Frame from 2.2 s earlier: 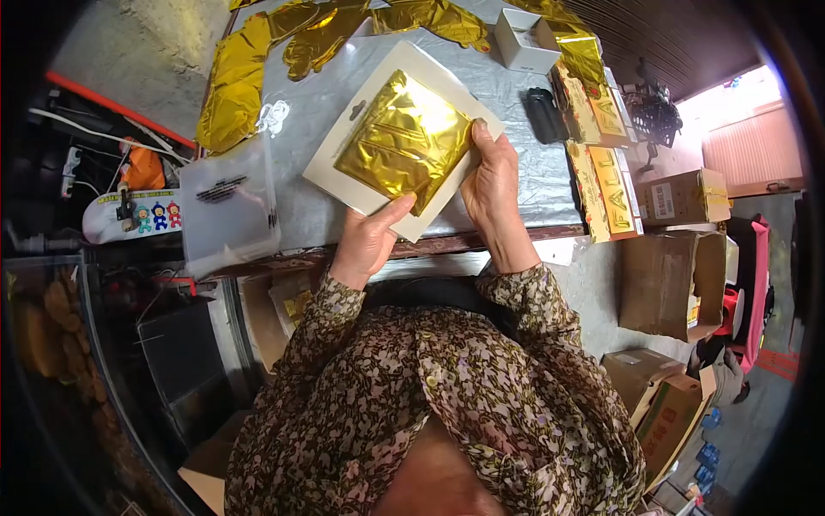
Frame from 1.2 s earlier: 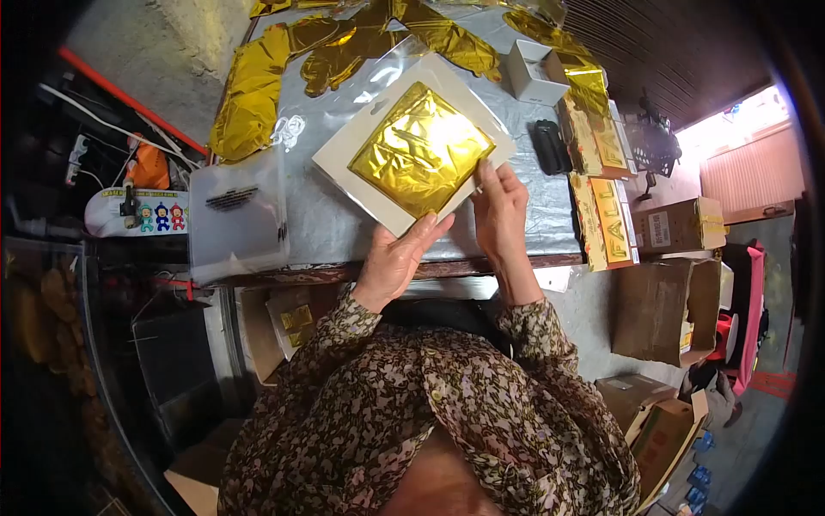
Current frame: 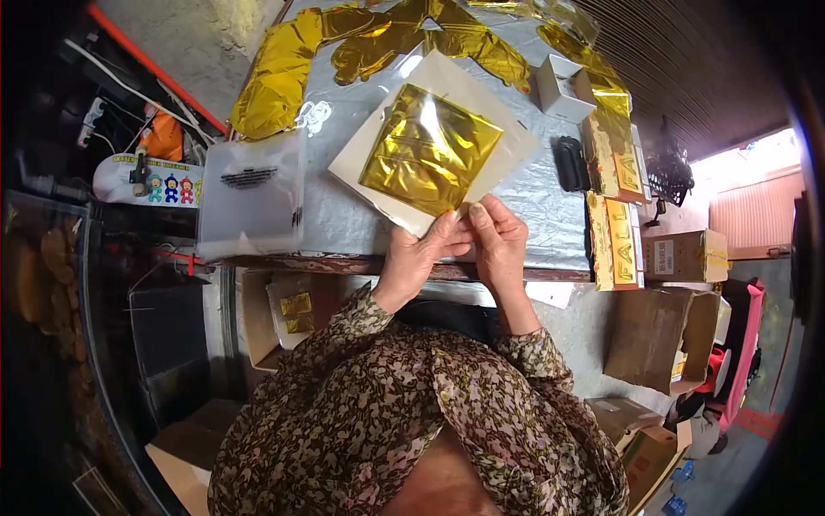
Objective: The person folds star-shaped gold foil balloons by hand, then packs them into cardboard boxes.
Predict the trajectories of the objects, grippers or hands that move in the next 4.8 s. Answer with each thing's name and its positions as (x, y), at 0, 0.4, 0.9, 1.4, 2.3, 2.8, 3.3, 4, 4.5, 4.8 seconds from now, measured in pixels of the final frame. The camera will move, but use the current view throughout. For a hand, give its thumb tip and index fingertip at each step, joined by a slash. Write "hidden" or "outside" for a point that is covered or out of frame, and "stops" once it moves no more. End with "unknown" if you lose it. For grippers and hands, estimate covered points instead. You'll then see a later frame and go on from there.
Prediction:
clear bag with backing card and folded gold foil balloon: (431, 150) (470, 161) (467, 176) (474, 189) (459, 199) (463, 188) (460, 190) (449, 193) (448, 202) (452, 203)
left hand: (449, 215)/(457, 205) (416, 224)/(422, 222) (398, 178)/(397, 180) (423, 190)/(406, 122) (416, 212)/(394, 120) (384, 164)/(418, 163) (396, 171)/(416, 157) (416, 204)/(416, 168) (423, 211)/(428, 178) (428, 214)/(431, 183)
right hand: (475, 207)/(468, 200) (513, 200)/(511, 204) (521, 200)/(516, 200) (542, 197)/(533, 195) (525, 209)/(519, 203) (525, 191)/(524, 187) (521, 189)/(520, 184) (519, 188)/(516, 168) (505, 206)/(496, 200) (509, 206)/(499, 209)

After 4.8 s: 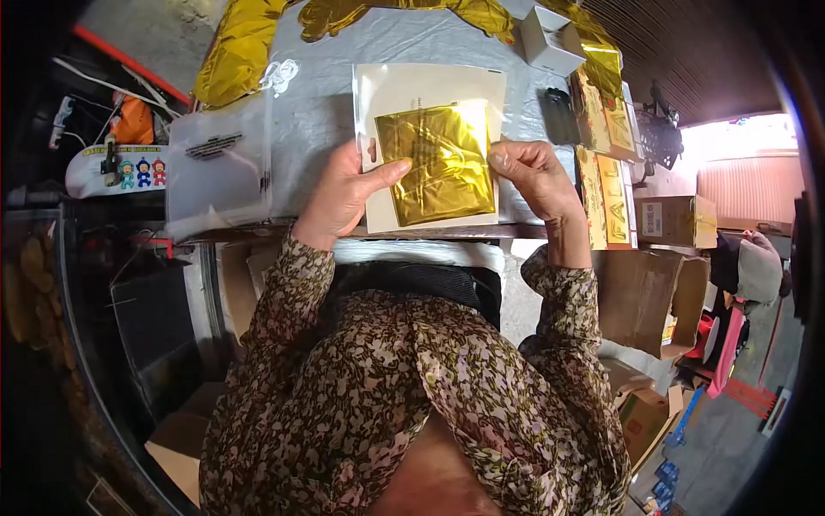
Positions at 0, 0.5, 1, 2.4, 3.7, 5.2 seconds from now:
clear bag with backing card and folded gold foil balloon: (432, 155) (461, 136) (488, 128) (449, 139) (432, 135) (397, 117)
left hand: (405, 167)/(408, 133) (457, 208)/(442, 123) (384, 193)/(391, 60) (368, 110)/(406, 102) (392, 127)/(400, 120) (380, 138)/(356, 97)
right hand: (495, 157)/(484, 161) (511, 149)/(495, 143) (534, 148)/(512, 137) (505, 146)/(492, 141) (479, 161)/(477, 150) (438, 118)/(440, 120)

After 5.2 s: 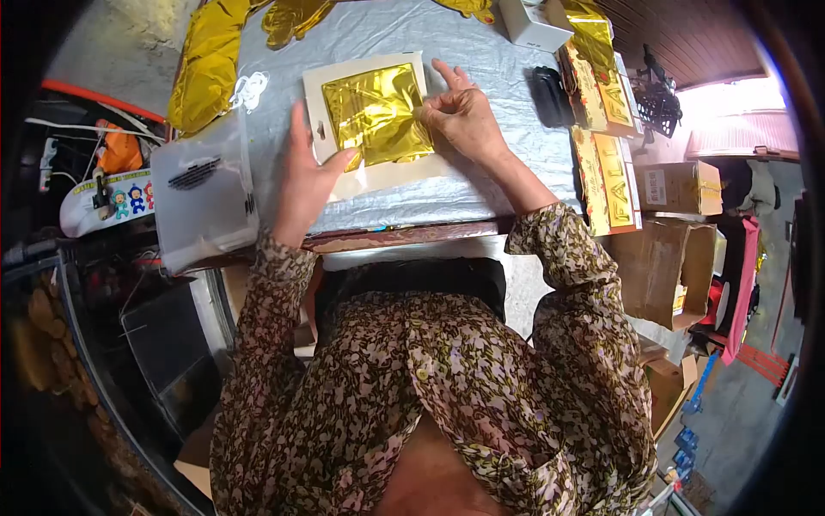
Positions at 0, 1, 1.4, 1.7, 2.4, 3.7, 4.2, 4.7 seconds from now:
clear bag with backing card and folded gold foil balloon: (374, 120) (402, 120) (404, 122) (405, 122) (396, 123) stops
left hand: (357, 148)/(328, 105) (446, 124)/(452, 89) (447, 126)/(451, 90) (447, 124)/(448, 89) (447, 130)/(445, 92) (457, 144)/(446, 91) unknown
right hand: (419, 114)/(421, 116) (459, 110)/(461, 109) (484, 121)/(487, 105) (478, 154)/(472, 131) (462, 150)/(464, 141) (475, 137)/(478, 149) (477, 136)/(474, 139) (474, 136)/(472, 139)

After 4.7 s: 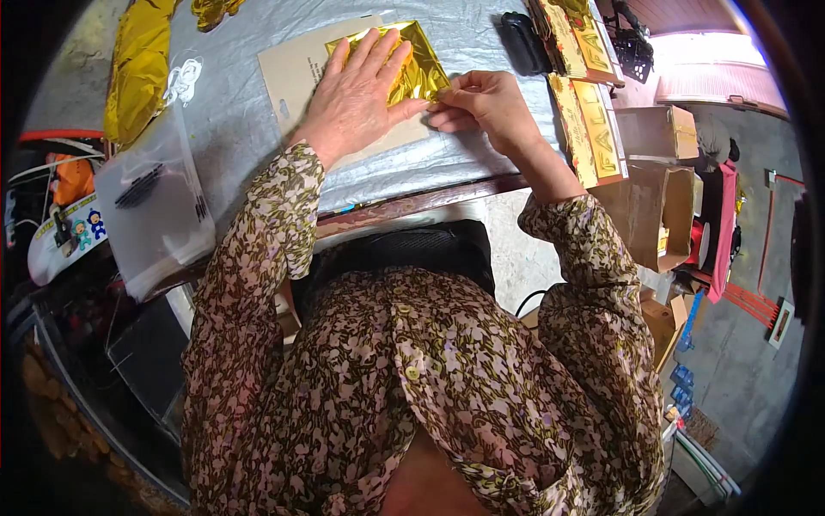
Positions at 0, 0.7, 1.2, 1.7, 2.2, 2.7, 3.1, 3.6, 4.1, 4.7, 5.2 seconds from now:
clear bag with backing card and folded gold foil balloon: (353, 85) (355, 84) (355, 85) (353, 90) (336, 94) (329, 92) (333, 94) (336, 96) (336, 93) (343, 85) (327, 94)
left hand: (422, 103)/(404, 43) (412, 90)/(404, 45) (413, 87)/(406, 38) (313, 107)/(278, 42) (333, 162)/(271, 55) (327, 158)/(285, 60) (331, 160)/(285, 65) (332, 158)/(312, 69) (374, 106)/(352, 46) (378, 104)/(368, 48) (374, 108)/(347, 42)
right hand: (443, 91)/(441, 94) (450, 72)/(452, 73) (436, 77)/(436, 78) (426, 76)/(426, 78) (393, 84)/(391, 84) (371, 88)/(369, 92) (387, 96)/(384, 67) (387, 116)/(360, 82) (392, 114)/(362, 81) (457, 40)/(439, 28) outside

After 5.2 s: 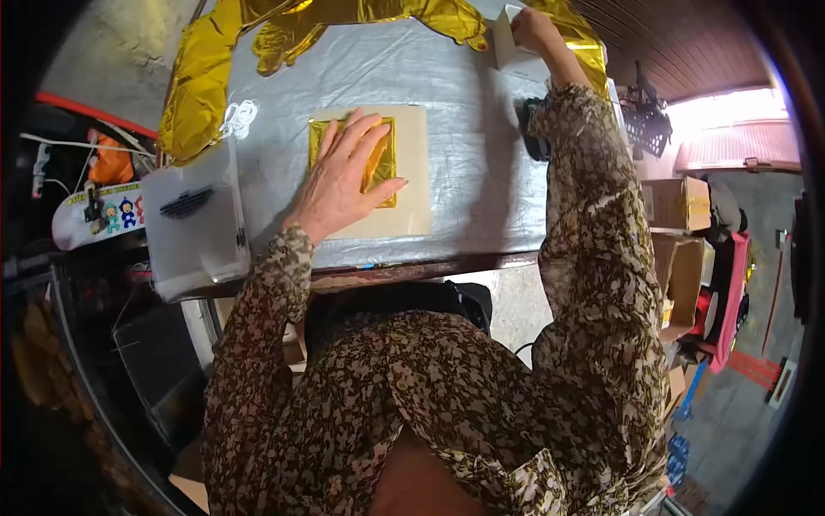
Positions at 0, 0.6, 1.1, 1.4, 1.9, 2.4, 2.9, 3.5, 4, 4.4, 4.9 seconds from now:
clear bag with backing card and folded gold foil balloon: (365, 168) (365, 169) (363, 171) (363, 170) (360, 170) (364, 167) (369, 169) (379, 140) (392, 169) (404, 147) (403, 162)
thin clear plastic straw: hidden (545, 30) (550, 27) (448, 131) (379, 112) (375, 112) hidden hidden hidden hidden hidden
left hand: (402, 185)/(386, 124) (411, 164)/(395, 156) (407, 160)/(397, 163) (407, 160)/(398, 157) (406, 156)/(396, 159) (406, 155)/(395, 155) (418, 104)/(402, 92) (342, 38)/(357, 38) (317, 92)/(351, 89) (342, 110)/(358, 97) (347, 125)/(360, 107)
right hand: (512, 27)/(515, 28) (567, 24)/(571, 17) (571, 23)/(571, 17) (486, 122)/(486, 119) (419, 112)/(424, 101) (433, 141)/(412, 118) (480, 192)/(481, 170) (492, 131)/(466, 115) (478, 100)/(463, 97) (485, 133)/(496, 117) (457, 160)/(450, 156)

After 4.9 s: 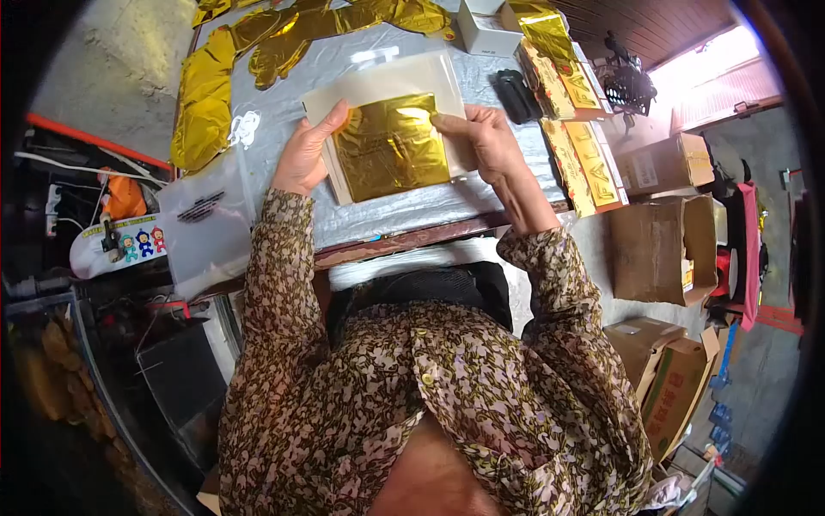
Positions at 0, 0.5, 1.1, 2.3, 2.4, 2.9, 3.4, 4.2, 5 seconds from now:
clear bag with backing card and folded gold foil balloon: (391, 133) (392, 146) (388, 156) (389, 166) (389, 170) (397, 173) (389, 168) (387, 162) (384, 162)
left hand: (337, 108)/(347, 95) (344, 107)/(357, 104) (320, 101)/(350, 93) (357, 113)/(371, 102) (356, 116)/(370, 107) (360, 116)/(370, 103) (351, 111)/(364, 99) (351, 108)/(359, 94) (347, 108)/(355, 96)
right hand: (436, 122)/(431, 122) (449, 80)/(438, 80) (444, 89)/(439, 89) (376, 81)/(379, 77) (414, 43)/(420, 42) (382, 110)/(371, 91) (370, 84)/(371, 77) (368, 73)/(363, 60) (363, 99)/(361, 87)

